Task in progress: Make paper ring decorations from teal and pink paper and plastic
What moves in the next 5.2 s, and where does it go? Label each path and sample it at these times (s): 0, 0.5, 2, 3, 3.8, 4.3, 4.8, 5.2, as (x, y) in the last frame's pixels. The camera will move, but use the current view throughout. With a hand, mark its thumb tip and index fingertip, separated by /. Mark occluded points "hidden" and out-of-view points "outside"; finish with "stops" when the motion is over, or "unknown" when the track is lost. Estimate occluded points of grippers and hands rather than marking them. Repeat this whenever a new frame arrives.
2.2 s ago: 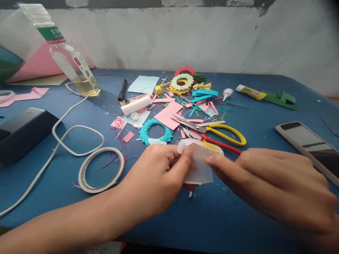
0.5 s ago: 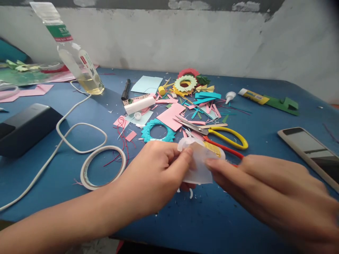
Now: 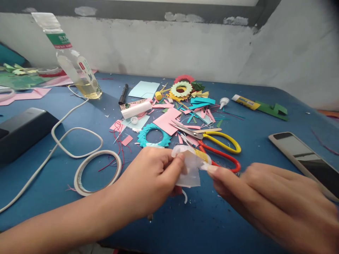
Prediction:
cut-open translucent plastic bottle with yellow label: (191, 165) (188, 166) (206, 181) (199, 197) (213, 184) (224, 179) (223, 180) (212, 180)
left hand: (188, 156)/(185, 185) (187, 156)/(178, 190) (197, 159)/(194, 175) (193, 177)/(197, 181) (197, 167)/(202, 176) (200, 188)/(204, 194) (192, 189)/(204, 198) (190, 179)/(201, 182)
right hand: (228, 181)/(206, 174) (201, 171)/(195, 167) (209, 166)/(203, 163) (198, 175)/(177, 173) (213, 169)/(192, 159) (219, 157)/(200, 155) (219, 166)/(207, 164) (208, 174)/(201, 168)

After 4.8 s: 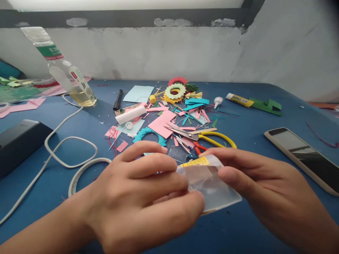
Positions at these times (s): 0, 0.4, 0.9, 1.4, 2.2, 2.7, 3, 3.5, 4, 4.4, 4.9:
cut-open translucent plastic bottle with yellow label: (211, 185) (201, 185) (191, 174) (193, 175) (193, 172) (187, 166) (182, 155) (190, 149) (175, 152) (160, 135) (140, 117)
scissors with red and yellow handles: (201, 138) (201, 138) (201, 138) (201, 138) (201, 138) (201, 138) (201, 138) (201, 138) (201, 138) (201, 140) (201, 128)
left hand: (180, 197)/(194, 205) (179, 185)/(191, 187) (161, 151)/(166, 153) (154, 138)/(167, 138) (166, 149)/(176, 143) (192, 177)/(189, 168) (187, 168)/(188, 150) (182, 156)/(192, 140) (173, 149)/(172, 148) (163, 138)/(160, 137) (141, 127)/(150, 127)
right hand: (207, 170)/(197, 168) (197, 179)/(191, 173) (199, 169)/(197, 161) (202, 167)/(195, 158) (204, 163)/(196, 156) (198, 171)/(194, 159) (194, 167)/(194, 158) (208, 156)/(197, 163) (194, 156)/(191, 150) (205, 140)/(208, 135) (205, 136)/(211, 133)

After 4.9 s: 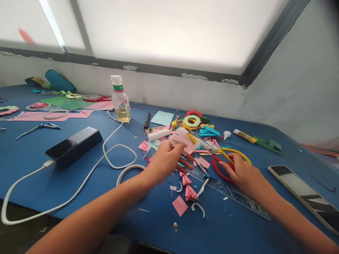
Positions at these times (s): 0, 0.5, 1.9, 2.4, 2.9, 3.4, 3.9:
cut-open translucent plastic bottle with yellow label: (184, 140) (182, 129) (195, 145) (197, 154) (200, 160) (202, 149) (200, 150)
scissors with red and yellow handles: (219, 154) (220, 170) (210, 179) (218, 184) (218, 184) (214, 182) (220, 186)
left hand: (185, 146)/(190, 147) (181, 138)/(181, 144) (194, 155)/(199, 165) (191, 167)/(193, 175) (195, 170)/(199, 179) (197, 165)/(204, 173) (189, 168)/(191, 175)
right hand: (221, 161)/(225, 159) (218, 189)/(216, 175) (206, 186)/(212, 193) (213, 193)/(222, 201) (208, 190)/(216, 188) (208, 189)/(218, 202) (217, 194)/(229, 209)

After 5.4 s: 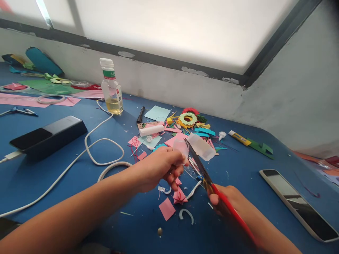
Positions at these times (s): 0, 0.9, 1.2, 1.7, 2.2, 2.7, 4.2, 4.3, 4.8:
cut-open translucent plastic bottle with yellow label: (198, 147) (199, 146) (196, 147) (199, 148) (199, 148) hidden (202, 187) stops
plain translucent plastic bottle half: (180, 149) (182, 152) (179, 151) (175, 149) (182, 147) hidden (184, 156) stops
scissors with red and yellow handles: (212, 187) (204, 176) (202, 174) (208, 169) (225, 164) (238, 160) (214, 164) stops
left hand: (184, 161)/(180, 168) (188, 164)/(191, 171) (185, 164)/(186, 169) (176, 159)/(176, 165) (185, 148)/(187, 142) (203, 150)/(209, 151) (208, 190)/(217, 179) (209, 189)/(217, 180) (208, 191)/(212, 188)
right hand: (208, 192)/(216, 206) (198, 179)/(205, 193) (192, 179)/(205, 194) (201, 169)/(208, 187) unknown

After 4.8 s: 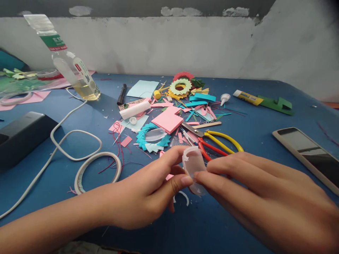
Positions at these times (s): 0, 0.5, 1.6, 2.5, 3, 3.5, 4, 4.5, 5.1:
cut-open translucent plastic bottle with yellow label: (194, 168) (196, 170) (193, 174) (197, 184) (197, 182) (198, 184) (193, 179) (195, 177) (194, 176)
left hand: (193, 177)/(201, 171) (196, 184)/(206, 174) (199, 186)/(205, 166) (192, 195)/(210, 155) (197, 191)/(213, 155) (201, 196)/(218, 158) (197, 193)/(215, 159) (197, 186)/(206, 156) (195, 187)/(206, 162)
right hand: (216, 185)/(196, 182) (219, 182)/(192, 175) (202, 171)/(197, 171) (208, 185)/(190, 173) (209, 183)/(189, 177) (202, 177)/(195, 175) (198, 174)/(186, 169) (205, 172)/(199, 179) (204, 169)/(193, 166)

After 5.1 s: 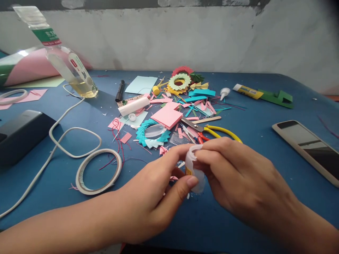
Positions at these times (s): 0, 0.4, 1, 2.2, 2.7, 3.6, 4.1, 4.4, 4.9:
cut-open translucent plastic bottle with yellow label: (194, 169) (192, 166) (189, 163) (193, 162) (195, 161) (193, 158) (206, 161) (202, 163) (195, 162)
left hand: (196, 179)/(206, 155) (192, 176)/(200, 158) (188, 173)/(198, 154) (180, 175)/(195, 150) (186, 179)/(201, 151) (183, 170)/(209, 145) (199, 176)/(222, 166) (198, 170)/(221, 166) (194, 162)/(215, 166)
right hand: (204, 162)/(193, 160) (206, 167)/(199, 177) (207, 170)/(192, 166) (202, 178)/(192, 179) (213, 172)/(192, 166) (202, 173)/(193, 172) (199, 183)/(192, 177) (196, 186)/(198, 195) (205, 181)/(202, 190)

